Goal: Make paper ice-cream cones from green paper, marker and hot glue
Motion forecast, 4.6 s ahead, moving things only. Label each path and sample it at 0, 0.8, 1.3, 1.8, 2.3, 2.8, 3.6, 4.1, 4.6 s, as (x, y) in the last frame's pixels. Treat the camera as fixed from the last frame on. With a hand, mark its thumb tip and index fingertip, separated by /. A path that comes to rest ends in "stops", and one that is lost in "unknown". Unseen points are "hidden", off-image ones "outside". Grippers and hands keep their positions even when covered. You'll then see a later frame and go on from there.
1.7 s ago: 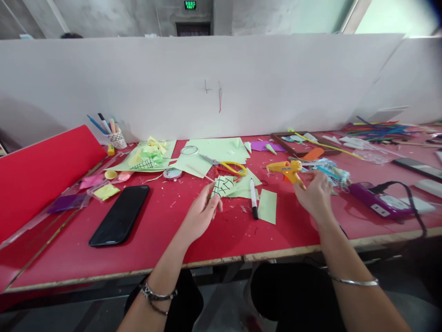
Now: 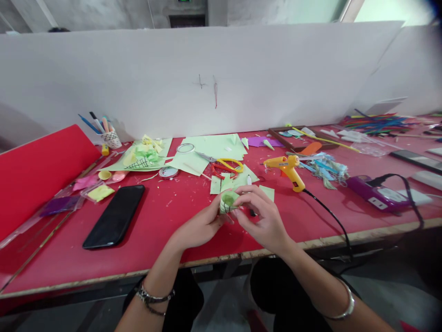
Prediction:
left hand: (227, 215)/(235, 194) (232, 215)/(237, 198) (234, 217)/(236, 220) (234, 219)/(232, 229) (235, 217)/(233, 227) (236, 218)/(236, 224) (228, 211)/(228, 217) (227, 208)/(232, 199) (230, 205)/(228, 199)
right hand: (238, 210)/(235, 208) (240, 209)/(237, 209) (238, 213)/(236, 209) (234, 214)/(235, 209) (239, 208)/(237, 205) (240, 211)/(238, 209) (247, 197)/(248, 202) (241, 204)/(234, 197) (239, 202)/(239, 206)

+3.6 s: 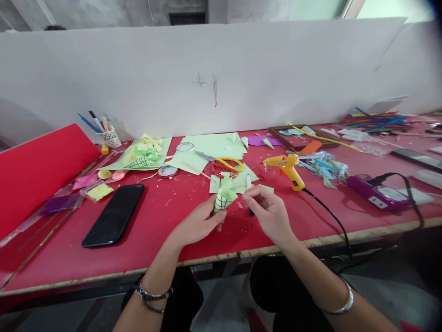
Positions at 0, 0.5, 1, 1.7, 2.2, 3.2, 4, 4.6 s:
green paper cone with black grid: (224, 198) (222, 199) (229, 197) (234, 196) (235, 192) (238, 190) (239, 190) (227, 202)
left hand: (227, 210)/(227, 216) (225, 206)/(231, 197) (229, 204)/(227, 198) (230, 206)/(225, 222) (226, 200)/(217, 220) (223, 199)/(215, 212) (228, 205)/(213, 219) (233, 211)/(231, 196)
right hand: (245, 196)/(246, 201) (239, 203)/(232, 196) (238, 201)/(238, 205) (240, 197)/(241, 205) (242, 196)/(243, 206) (247, 192)/(250, 205) (249, 191)/(251, 203) (238, 204)/(235, 206)

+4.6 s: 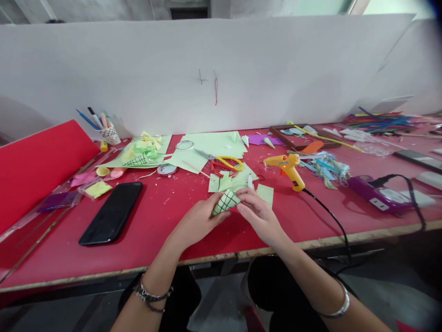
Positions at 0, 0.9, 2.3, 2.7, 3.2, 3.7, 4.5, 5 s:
left hand: (232, 211)/(230, 195) (229, 208)/(232, 199) (229, 208)/(229, 198) (229, 209)/(231, 198) (226, 213)/(227, 204) (228, 215)/(226, 211) (224, 214)/(224, 206) (222, 214)/(223, 204)
right hand: (237, 204)/(234, 206) (237, 202)/(236, 204) (242, 196)/(241, 199) (238, 201)/(238, 202) (234, 206)/(233, 208) (231, 209)/(230, 211) (230, 211)/(231, 211) (230, 211)/(230, 206)

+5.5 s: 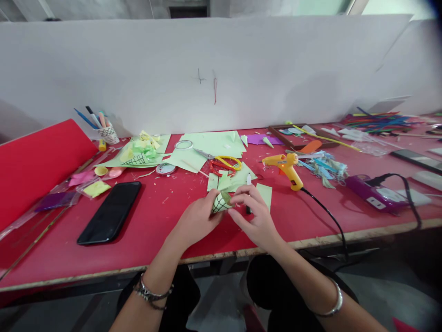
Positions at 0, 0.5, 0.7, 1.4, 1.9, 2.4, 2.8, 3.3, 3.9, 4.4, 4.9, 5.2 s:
green paper cone with black grid: (221, 202) (210, 199) (203, 195) (199, 197) (199, 192) (204, 196) (203, 197) (199, 196) (204, 197) (200, 193) (191, 195) (191, 195)
fringed green paper strip: hidden (229, 182) (229, 182) (220, 182) (221, 181) (215, 189) (217, 195) (209, 220) (217, 214) (217, 198) (229, 216) (232, 215)
left hand: (222, 211)/(223, 202) (222, 203)/(217, 200) (217, 198)/(211, 198) (209, 198)/(202, 192) (206, 194)/(200, 187) (212, 200)/(210, 192) (211, 199)/(208, 201) (212, 204)/(211, 201) (215, 208)/(219, 201) (211, 196)/(213, 195) (212, 215)/(216, 196) (214, 217)/(219, 218)
right hand: (233, 208)/(230, 206) (244, 201)/(241, 203) (243, 199)/(239, 199) (229, 188)/(219, 190) (231, 179)/(226, 177) (223, 197)/(215, 182) (221, 196)/(217, 195) (227, 221)/(211, 207) (223, 221)/(216, 217) (228, 203)/(217, 206) (244, 215)/(229, 218) (239, 213)/(226, 213)

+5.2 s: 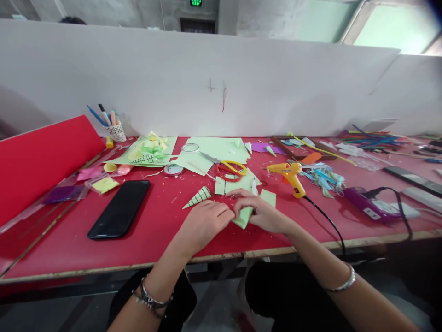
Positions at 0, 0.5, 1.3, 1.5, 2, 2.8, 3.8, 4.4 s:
fringed green paper strip: (242, 217) (224, 219) (223, 218) (223, 216) (223, 217) (222, 216) (219, 217) (218, 213)
left hand: (224, 218)/(228, 219) (214, 228)/(213, 232) (218, 227)/(218, 231) (218, 226)/(218, 230) (216, 225)/(217, 229) (218, 223)/(215, 228) (221, 221)/(216, 224) (219, 218)/(213, 220)
right hand: (248, 215)/(236, 215) (228, 230)/(223, 231) (227, 225)/(225, 231) (226, 222)/(223, 228) (230, 223)/(227, 224) (229, 224)/(225, 226) (223, 218)/(221, 222) (222, 218)/(221, 223)

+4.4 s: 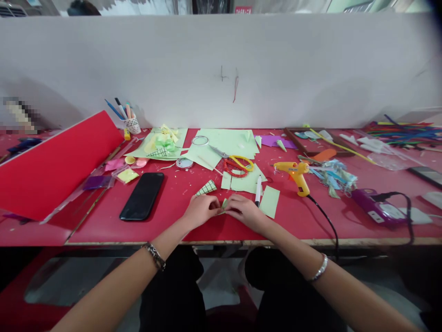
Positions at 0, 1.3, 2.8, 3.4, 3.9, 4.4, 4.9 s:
green paper cone with black grid: (207, 188) (207, 188) (207, 188) (207, 188) (207, 190) (212, 189) (220, 200)
fringed green paper strip: (224, 206) (223, 204) (220, 197) (217, 198) (226, 193) (236, 188) (225, 193)
left hand: (225, 210)/(219, 211) (222, 207)/(220, 207) (220, 198)/(217, 200) (217, 202)/(216, 198) (214, 195)/(209, 180) (216, 193)/(215, 185) (226, 204)/(226, 194)
right hand: (227, 211)/(226, 214) (227, 205)/(224, 206) (224, 197)/(220, 200) (223, 201)/(215, 195) (225, 198)/(223, 192) (236, 189)/(236, 185) (232, 196)/(229, 196)

